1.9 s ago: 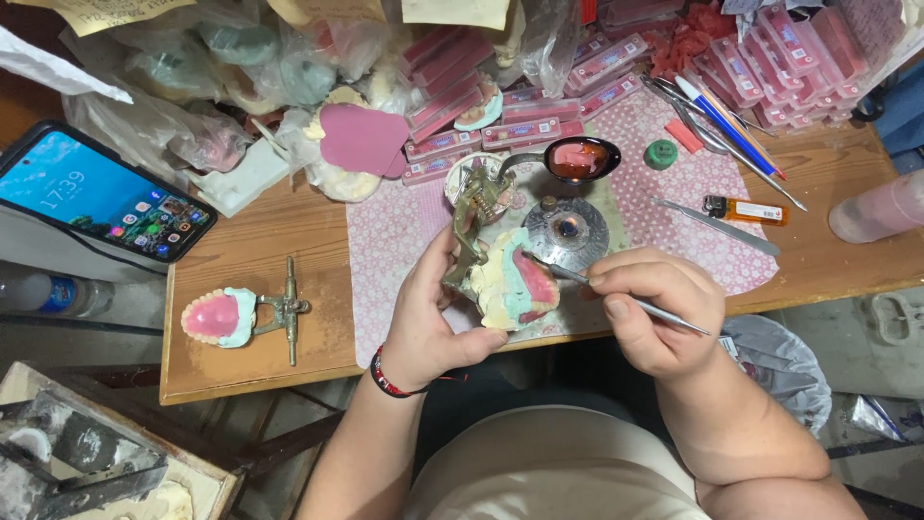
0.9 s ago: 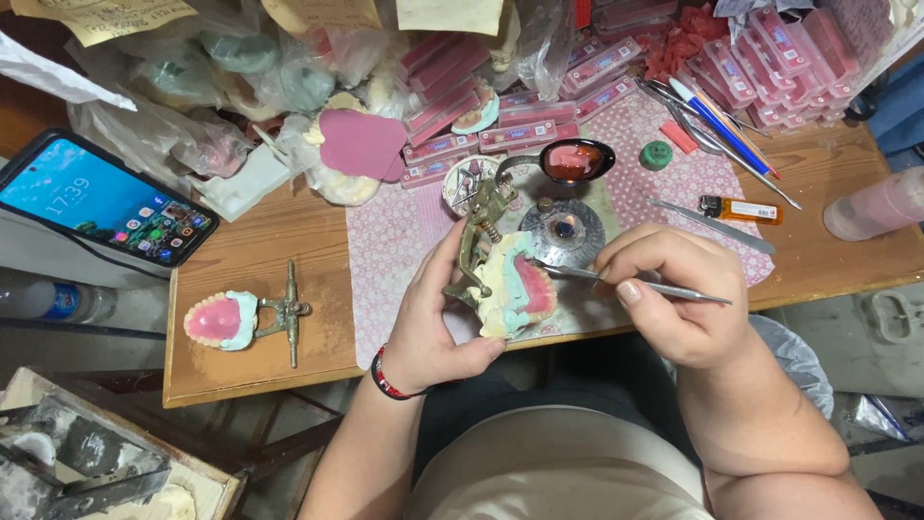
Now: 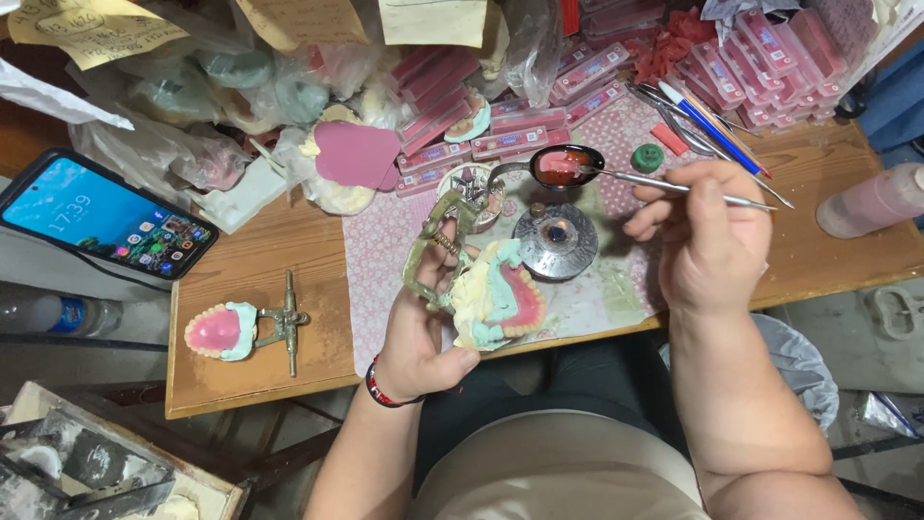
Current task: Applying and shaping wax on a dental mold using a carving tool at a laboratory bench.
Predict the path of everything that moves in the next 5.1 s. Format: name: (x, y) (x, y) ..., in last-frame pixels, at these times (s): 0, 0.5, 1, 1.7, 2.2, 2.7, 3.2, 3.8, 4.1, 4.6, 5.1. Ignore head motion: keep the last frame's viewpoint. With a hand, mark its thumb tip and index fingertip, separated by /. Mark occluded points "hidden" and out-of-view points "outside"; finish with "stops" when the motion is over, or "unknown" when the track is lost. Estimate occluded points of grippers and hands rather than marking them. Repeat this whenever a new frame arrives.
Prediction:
metal articulator with lower denture mold: (476, 282) (480, 277) (488, 281) (489, 290) (495, 295) (497, 295) (478, 273) (466, 263) (465, 268) (467, 278) (465, 279)
thin metal wax carving tool: (676, 188) (660, 189) (610, 241) (601, 283) (593, 338) (593, 341) (666, 180) (662, 186) (598, 255) (562, 314) (556, 324)
left hand: (476, 343)/(453, 228) (493, 356)/(445, 221) (486, 354)/(451, 226) (497, 368)/(464, 233) (507, 371)/(468, 234) (509, 370)/(470, 235) (476, 341)/(433, 219) (463, 329)/(425, 203) (463, 336)/(433, 209) (464, 343)/(440, 217) (457, 337)/(434, 212)
right hand: (702, 178)/(678, 180) (668, 173)/(645, 176) (627, 228)/(603, 235) (582, 288)/(572, 288) (568, 334)/(560, 333) (564, 336)/(558, 338) (690, 166)/(655, 169) (688, 173)/(649, 174) (621, 242)/(587, 248) (547, 324)/(533, 309) (541, 336)/(528, 325)

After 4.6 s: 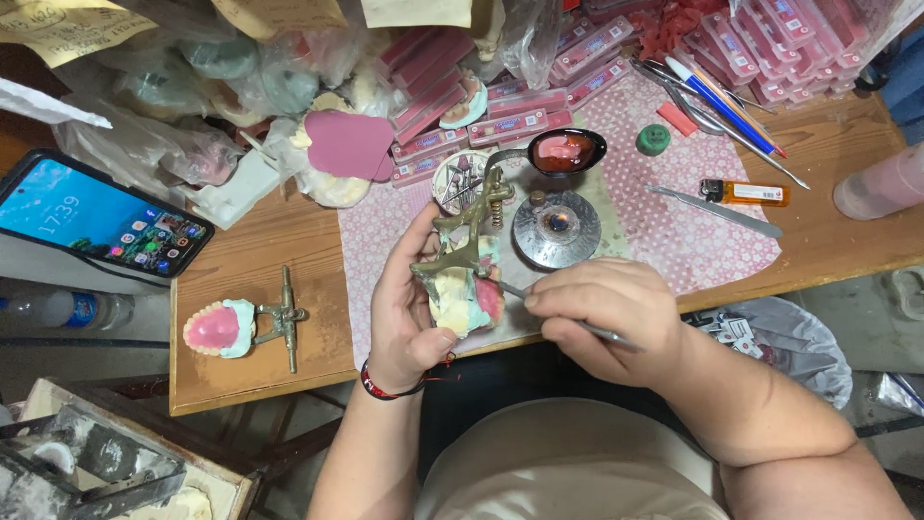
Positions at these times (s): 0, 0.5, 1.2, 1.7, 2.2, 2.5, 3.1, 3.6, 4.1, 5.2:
metal articulator with lower denture mold: (462, 274) (460, 276) (447, 261) (450, 264) (453, 268) (452, 271) (454, 267) (466, 278) (469, 281) (466, 269)
thin metal wax carving tool: (560, 313) (553, 324) (656, 169) (577, 281) (564, 307) (562, 314) (664, 168) (647, 212) (584, 281) (576, 294)
left hand: (459, 343)/(434, 210) (451, 337)/(426, 205) (436, 327)/(409, 201) (439, 334)/(410, 201) (445, 341)/(410, 205) (447, 343)/(406, 207) (463, 325)/(392, 215) (482, 324)/(415, 230) (483, 328)/(419, 229) (474, 349)/(428, 208)
right hand: (544, 324)/(530, 307) (537, 337)/(524, 325) (674, 152)/(645, 156) (578, 285)/(557, 284) (552, 311)/(536, 304) (553, 319)/(537, 311) (680, 150)/(660, 157) (663, 201)/(638, 204) (574, 281)/(562, 280) (570, 304)/(548, 290)

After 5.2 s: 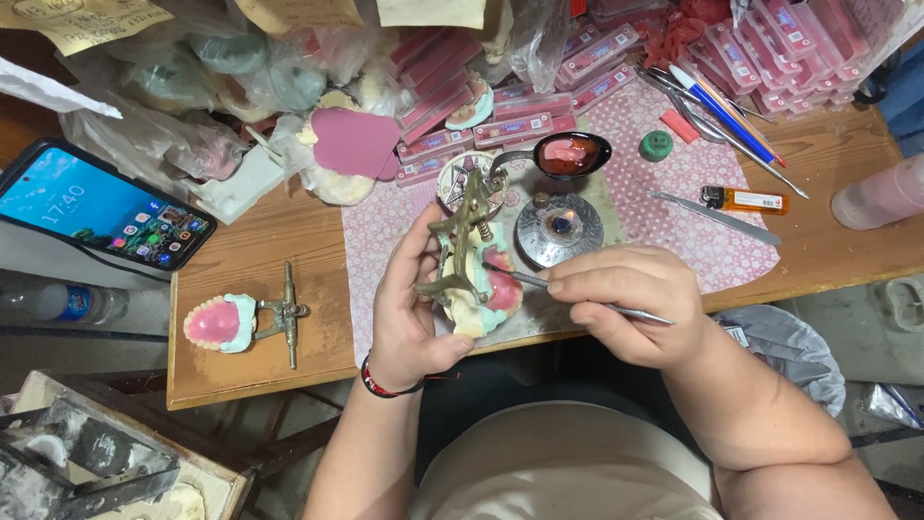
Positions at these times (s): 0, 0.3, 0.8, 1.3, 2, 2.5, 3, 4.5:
metal articulator with lower denture mold: (471, 270) (468, 268) (464, 267) (449, 265) stops
thin metal wax carving tool: (580, 296) (576, 297) (643, 238) (645, 223) (587, 307) (556, 329) (557, 331) (660, 208)
left hand: (478, 350)/(434, 209) (465, 346)/(437, 209) (457, 339)/(436, 205) (426, 315)/(426, 190) (423, 323)/(432, 204) (427, 320)/(435, 203) (425, 315)/(435, 203) (416, 305)/(430, 197)
right hand: (575, 306)/(553, 292) (573, 311)/(549, 296) (656, 228)/(626, 231) (664, 207)/(638, 219) (593, 320)/(564, 308) (557, 342)/(529, 323) (556, 347)/(530, 324) (659, 202)/(647, 199)

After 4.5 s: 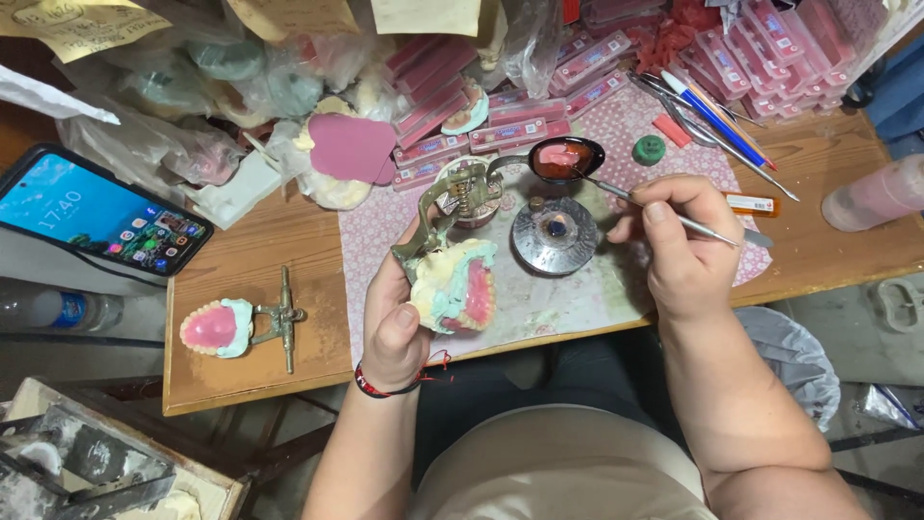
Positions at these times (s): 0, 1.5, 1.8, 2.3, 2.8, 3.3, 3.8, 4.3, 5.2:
metal articulator with lower denture mold: (448, 267) (412, 249) stops
thin metal wax carving tool: (654, 209) (616, 247) (583, 235) (669, 205) (635, 222) (654, 211) stops
round metal alcohol burner: (554, 235) (554, 235) (555, 234) (569, 219) stops
left hand: (414, 307)/(427, 200) (381, 298)/(390, 200) stops
right hand: (652, 203)/(641, 200) (565, 277)/(631, 264) (540, 268)/(599, 254) (654, 222)/(668, 235) (635, 224)/(633, 212) (584, 254)/(591, 232) (589, 256)/(611, 256) (583, 258)/(586, 252) (570, 260)/(583, 255)

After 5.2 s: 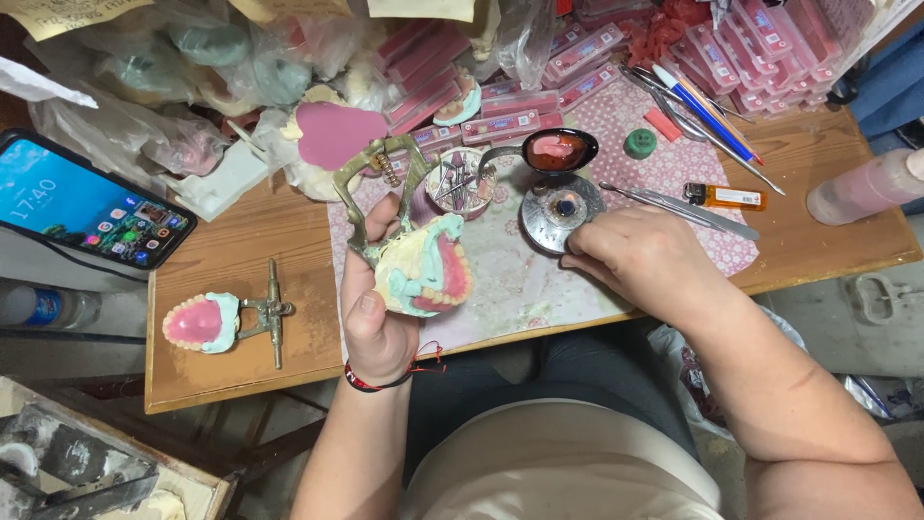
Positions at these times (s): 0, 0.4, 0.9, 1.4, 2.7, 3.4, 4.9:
metal articulator with lower denture mold: (411, 246) (412, 247) (412, 248) (399, 248) (167, 417) (199, 462) (473, 293)
left hand: (379, 294)/(389, 194) (379, 294)/(389, 195) (380, 295)/(390, 197) (368, 291)/(381, 202) (173, 484)/(197, 308) (268, 497)/(214, 347) (459, 343)/(413, 261)
right hand: (566, 255)/(579, 250) (551, 261)/(563, 243) (557, 257)/(570, 251) (604, 230)/(637, 241) (448, 412)/(462, 289) (392, 450)/(361, 405) (843, 289)/(843, 277)

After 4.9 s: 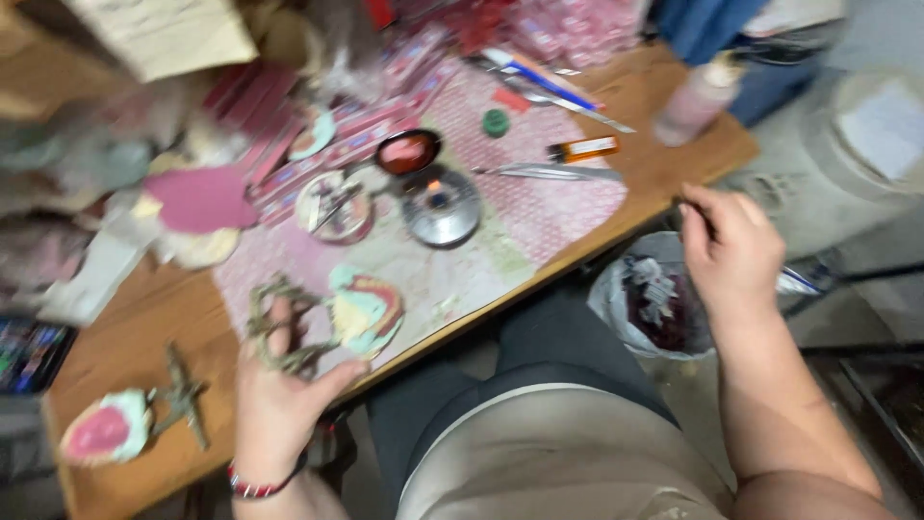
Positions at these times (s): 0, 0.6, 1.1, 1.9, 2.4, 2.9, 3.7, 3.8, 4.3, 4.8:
metal articulator with lower denture mold: (339, 318) (327, 314) (316, 308) stops
left hand: (366, 366)/(299, 301) (319, 342)/(242, 294) (310, 346)/(222, 303) (360, 346)/(327, 329) (377, 335)/(348, 318) (369, 320)/(361, 315) (367, 318)/(361, 324) (364, 316)/(362, 327) (361, 323)/(354, 323) (171, 343)/(163, 337)
right hand: (689, 204)/(684, 193) (425, 307)/(429, 290) (389, 304)/(391, 295) (390, 309)/(389, 283) (385, 320)/(377, 272) (385, 310)/(372, 274) (380, 310)/(367, 271) (381, 309)/(367, 270) (380, 308)/(366, 265) (386, 308)/(367, 254)

